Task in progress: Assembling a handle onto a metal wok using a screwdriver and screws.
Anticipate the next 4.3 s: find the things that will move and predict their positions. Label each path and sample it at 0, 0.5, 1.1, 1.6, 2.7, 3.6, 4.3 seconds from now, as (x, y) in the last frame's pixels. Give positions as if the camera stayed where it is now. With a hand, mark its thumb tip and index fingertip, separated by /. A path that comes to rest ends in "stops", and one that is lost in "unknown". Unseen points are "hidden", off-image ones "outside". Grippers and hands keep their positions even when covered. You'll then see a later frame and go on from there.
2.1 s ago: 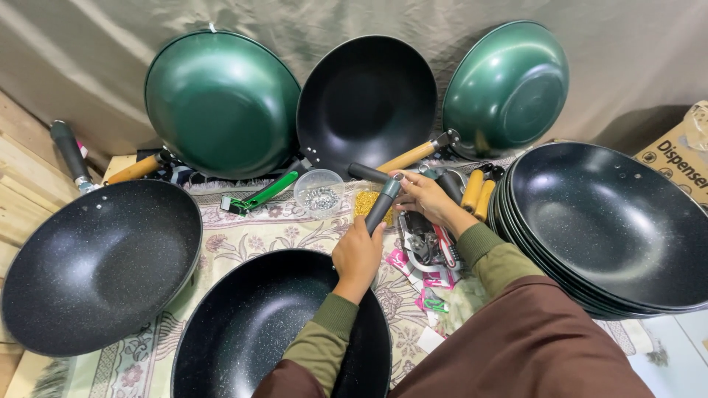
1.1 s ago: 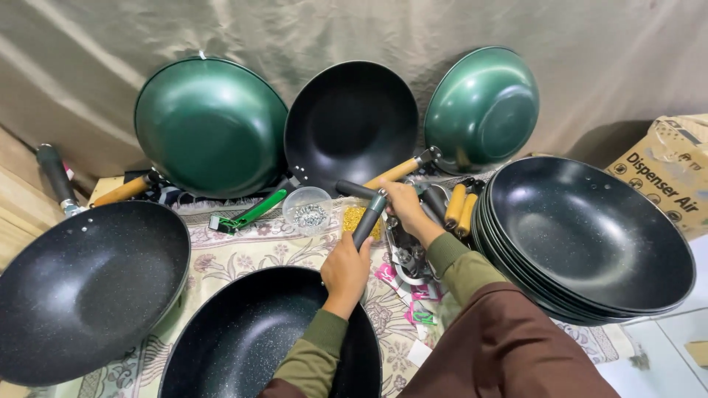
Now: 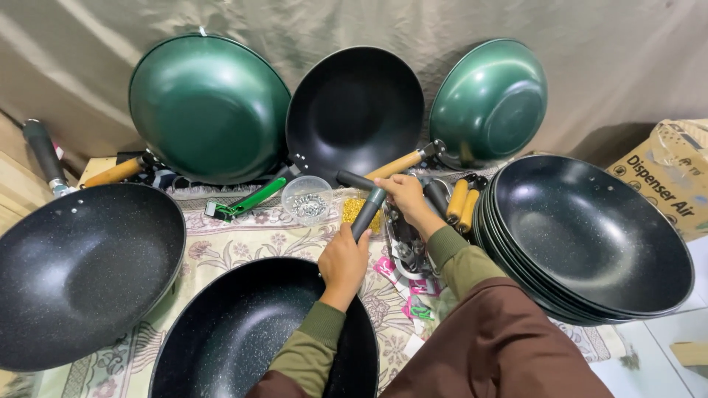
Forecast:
left hand: (370, 233)/(352, 234) (370, 233)/(353, 234) (371, 229)/(351, 231) (369, 216)/(363, 229) (372, 224)/(358, 231) (371, 230)/(359, 231) (369, 232)/(356, 234)
right hand: (376, 180)/(387, 192) (386, 171)/(384, 183) (384, 177)/(371, 178) (379, 175)/(370, 178) (376, 173)/(373, 184) (378, 176)/(377, 189) (371, 173)/(378, 189)

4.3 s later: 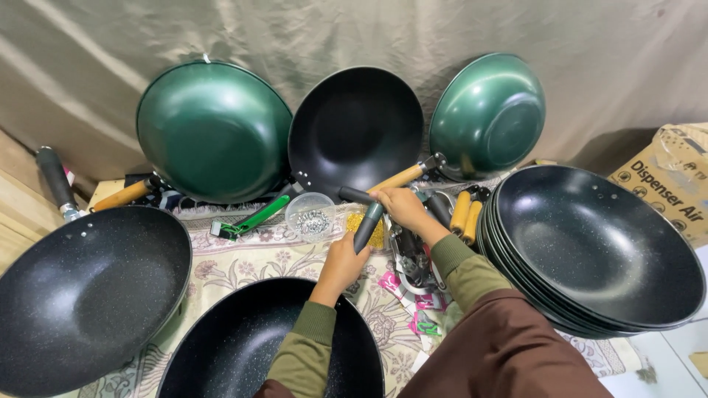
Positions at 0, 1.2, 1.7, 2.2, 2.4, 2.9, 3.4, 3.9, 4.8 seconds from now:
left hand: (371, 247)/(359, 250) (355, 250)/(345, 246) (345, 239)/(334, 227) (361, 241)/(362, 246) (362, 240)/(363, 246) (364, 243)/(363, 243) (383, 233)/(379, 224) (376, 220)/(376, 223) (395, 248)/(390, 258)
right hand: (371, 189)/(379, 204) (366, 186)/(378, 202) (368, 215)/(369, 216) (365, 231)/(369, 231) (367, 232)/(371, 235) (371, 234)/(377, 235) (373, 210)/(374, 214) (401, 200)/(402, 204) (397, 250)/(398, 252)

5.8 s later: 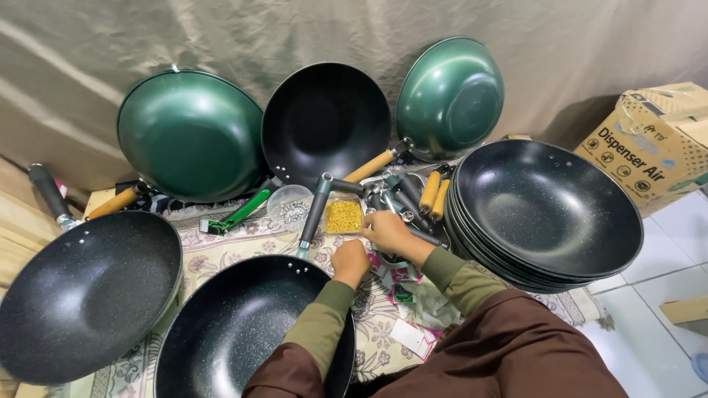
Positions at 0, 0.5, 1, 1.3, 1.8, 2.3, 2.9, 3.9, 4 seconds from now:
left hand: (359, 253)/(358, 255) (360, 247)/(355, 238) (339, 241)/(333, 232) (333, 242)/(325, 229) (336, 240)/(326, 229) (336, 240)/(326, 228) (337, 241)/(326, 228) (336, 234)/(323, 223) (335, 233)/(322, 222)
right hand: (362, 231)/(363, 231) (359, 218)/(361, 217) (344, 219)/(343, 217) (341, 222)/(339, 220) (341, 226)/(338, 224) stops

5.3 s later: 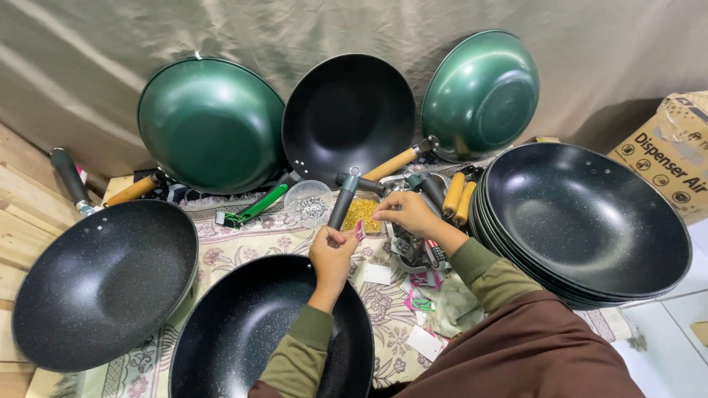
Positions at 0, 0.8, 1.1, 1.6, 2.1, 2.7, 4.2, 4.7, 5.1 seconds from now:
black speckled wok with grey handle: (271, 329) (271, 329) (271, 329) (271, 329) (271, 329) (273, 323) (268, 317) (270, 315) (269, 312)
left hand: (355, 241)/(344, 245) (354, 235)/(340, 236) (356, 225)/(343, 225) (350, 216)/(342, 211) (358, 208)/(344, 204) (361, 214)/(348, 192) (390, 202)/(387, 192) (387, 198)/(384, 191) (391, 194)/(387, 193)
right hand: (375, 216)/(374, 210) (372, 224)/(368, 215) (366, 222)/(363, 212) (369, 214)/(366, 203) (364, 211)/(364, 204) (374, 194)/(375, 193) (385, 199)/(385, 193) stops

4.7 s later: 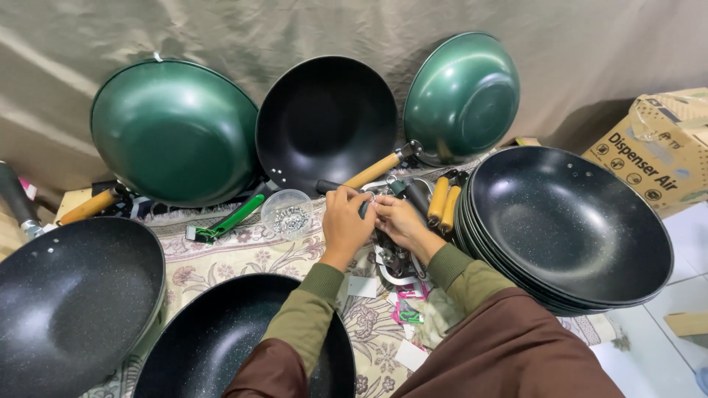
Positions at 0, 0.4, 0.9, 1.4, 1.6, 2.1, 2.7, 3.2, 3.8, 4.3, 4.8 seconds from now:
left hand: (371, 208)/(368, 201) (374, 204)/(370, 203) (372, 202)/(366, 201) (376, 195)/(372, 195) (372, 191)/(370, 192) (373, 192)/(370, 190) (371, 195)/(364, 179) (368, 196)/(359, 184) (369, 200)/(364, 193) (366, 201)/(366, 197) (369, 197)/(372, 199)
right hand: (369, 204)/(368, 200) (370, 204)/(368, 200) (368, 204)/(367, 200) (379, 200)/(378, 190) (381, 200)/(378, 190) (377, 189)/(378, 181) (376, 199)/(372, 170) stops

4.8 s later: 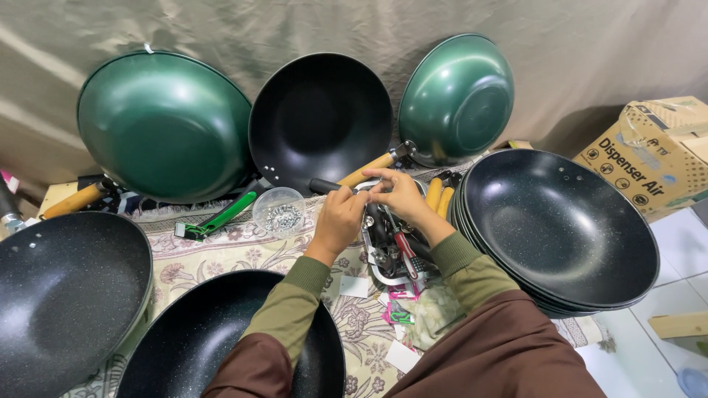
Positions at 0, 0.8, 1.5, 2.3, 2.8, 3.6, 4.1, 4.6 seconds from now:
black speckled wok with grey handle: (232, 338) (238, 336) (237, 336) (231, 356) (234, 378) stops
pale green wiping cloth: (434, 313) (434, 313) (434, 313) (434, 313) (456, 331) (440, 309) (299, 214) (259, 260)
left hand: (362, 197)/(366, 199) (368, 194)/(370, 193) (363, 198)/(350, 187) (351, 222)/(341, 207) (415, 298)/(410, 289) (422, 295)/(412, 262) (320, 257)/(284, 227) (213, 232)/(269, 231)
right hand: (368, 200)/(363, 171) (365, 200)/(364, 177) (368, 195)/(370, 173) (386, 189)/(398, 157) (429, 291)/(424, 276) (422, 285)/(419, 268) (326, 194)/(327, 178) (298, 271)/(284, 257)

